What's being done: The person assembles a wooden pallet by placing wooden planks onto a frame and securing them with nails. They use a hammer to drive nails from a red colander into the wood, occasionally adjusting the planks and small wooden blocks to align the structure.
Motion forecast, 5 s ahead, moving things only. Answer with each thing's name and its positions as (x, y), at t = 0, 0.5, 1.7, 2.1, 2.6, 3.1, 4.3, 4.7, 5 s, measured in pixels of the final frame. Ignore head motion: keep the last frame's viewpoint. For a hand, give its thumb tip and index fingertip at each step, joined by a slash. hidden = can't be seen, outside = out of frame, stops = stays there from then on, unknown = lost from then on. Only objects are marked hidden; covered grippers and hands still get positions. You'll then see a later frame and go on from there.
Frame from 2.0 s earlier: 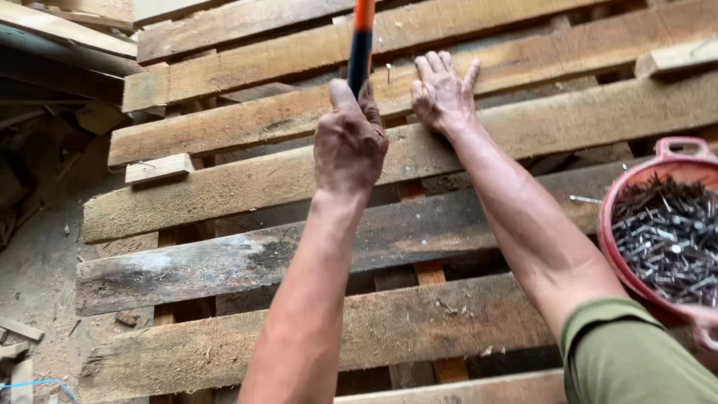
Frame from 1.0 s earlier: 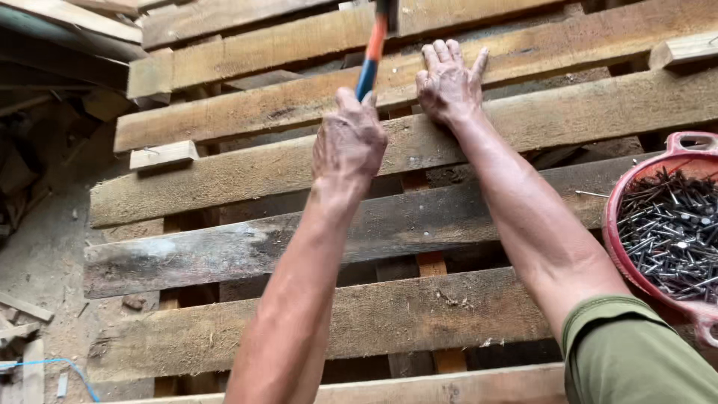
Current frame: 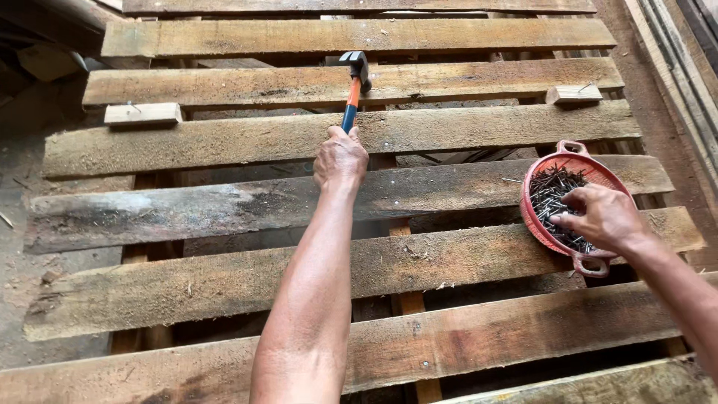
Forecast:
claw hammer with orange and blue handle: (355, 94) (356, 93) (343, 94) (344, 94) (352, 83) (375, 82) (365, 79) (368, 85) (368, 92)
steel nail: hidden (587, 199) (381, 81) (385, 80) (379, 81) (380, 87) hidden hidden hidden
left hand: (353, 128)/(345, 144) (355, 125)/(345, 143) (343, 126)/(336, 145) (344, 127)/(336, 145) (354, 124)/(343, 139) (368, 122)/(353, 133) (355, 121)/(348, 133) (363, 128)/(349, 135) (352, 136)/(348, 139)
right hand: (551, 219)/(566, 200) (577, 204)/(588, 206) (376, 80)/(376, 79) (377, 80)/(376, 79) (373, 85)/(371, 82) (373, 86)/(373, 81) (396, 104)/(391, 105) (402, 98)/(395, 101) (395, 102)/(394, 100)

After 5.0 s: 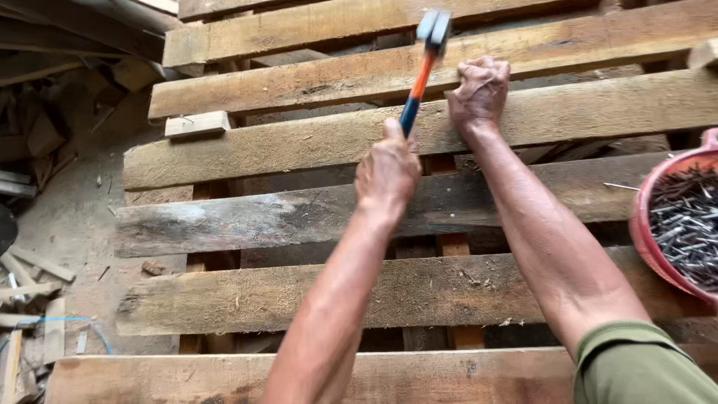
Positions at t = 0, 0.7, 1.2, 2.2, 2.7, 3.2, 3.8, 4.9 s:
claw hammer with orange and blue handle: (421, 81) (359, 131) stops
red colander of nails: (684, 224) (684, 224) (684, 224) (684, 224) (684, 224) (684, 224) (684, 224) outside
small wooden block with a nail: (197, 126) (197, 126) (133, 98) (448, 106) (454, 109) (717, 291) outside (308, 326)
small wooden block with a nail: (706, 54) hidden hidden outside outside outside outside (349, 291)
left hand: (401, 137)/(397, 139) (250, 111)/(162, 113) (125, 85)/(128, 91) (487, 126)/(433, 87) (487, 128)/(436, 91) (684, 335)/(649, 212) outside (716, 273)/outside
right hand: (460, 82)/(458, 80) (468, 70)/(460, 65) (471, 71)/(474, 68) (686, 59)/outside outside outside outside outside

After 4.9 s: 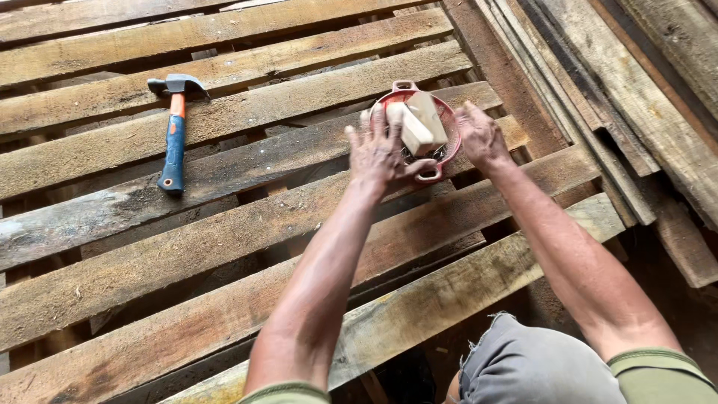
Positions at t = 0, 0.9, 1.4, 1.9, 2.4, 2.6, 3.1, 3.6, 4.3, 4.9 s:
claw hammer with orange and blue handle: (177, 121) (161, 125) (114, 343) (78, 380) (71, 383) (69, 383) (77, 385) outside outside outside
red colander of nails: (415, 132) (381, 155) (220, 219) (176, 242) stops
steel nail: hidden hidden hidden hidden hidden (131, 261) (50, 343) outside outside outside
left hand: (410, 159)/(397, 116) (172, 153)/(151, 165) (137, 391)/(105, 402) outside outside outside outside outside outside outside
right hand: (453, 115)/(460, 107) (420, 179)/(412, 156) (262, 216)/(251, 197) (211, 235)/(199, 236) (196, 244)/(195, 242) (190, 234)/(184, 232) (139, 290)/(130, 293) (143, 360)/(133, 357) outside outside

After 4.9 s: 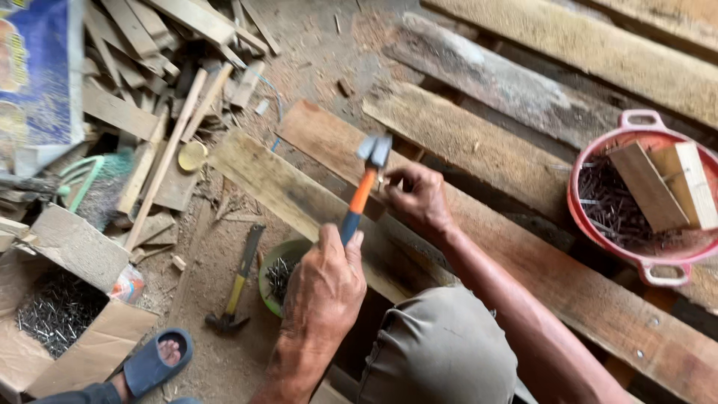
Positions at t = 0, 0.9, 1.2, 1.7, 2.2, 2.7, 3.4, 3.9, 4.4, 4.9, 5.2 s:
claw hammer with orange and blue handle: (361, 196) (343, 170) (349, 191) (349, 192) (395, 162) (388, 178) (378, 184) (391, 178) (363, 197) (373, 191) (379, 196)
steel nail: (384, 182) (379, 196) (379, 196) hidden hidden hidden hidden hidden hidden hidden hidden
steel nail: hidden (431, 154) (423, 154) (403, 162) (405, 165) hidden hidden hidden hidden hidden hidden
left hand: (361, 242)/(350, 254) (361, 236)/(341, 226) (355, 235)/(337, 239) (346, 229)/(341, 236) (381, 207)/(367, 210) (376, 214)/(359, 222) (369, 211)/(358, 219) (390, 214)/(369, 216) (357, 217)/(340, 226) (368, 220)/(351, 223) (367, 220)/(358, 221)
right hand: (386, 188)/(389, 182) (422, 153)/(425, 147) (420, 151)/(420, 148) (399, 165)/(399, 161) (398, 170)/(400, 166) (593, 165)/(578, 152) (586, 198)/(583, 197) (592, 183)/(599, 191) (615, 197)/(605, 184) (552, 150)/(549, 128) (452, 122)/(454, 115)

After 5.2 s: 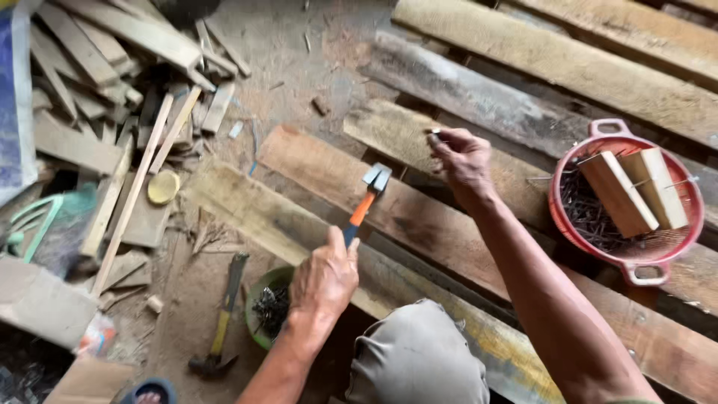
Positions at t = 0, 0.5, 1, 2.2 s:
claw hammer with orange and blue handle: (361, 211) (359, 161) (388, 139) (383, 145)
steel nail: (433, 132) (400, 129) (399, 136) hidden
left hand: (351, 237)/(341, 239) (360, 199)/(353, 211) (384, 179)/(367, 181) (381, 186)/(366, 192)
right hand: (426, 131)/(427, 123) (398, 133)/(397, 131) (413, 141)/(407, 129) (570, 162)/(559, 158)

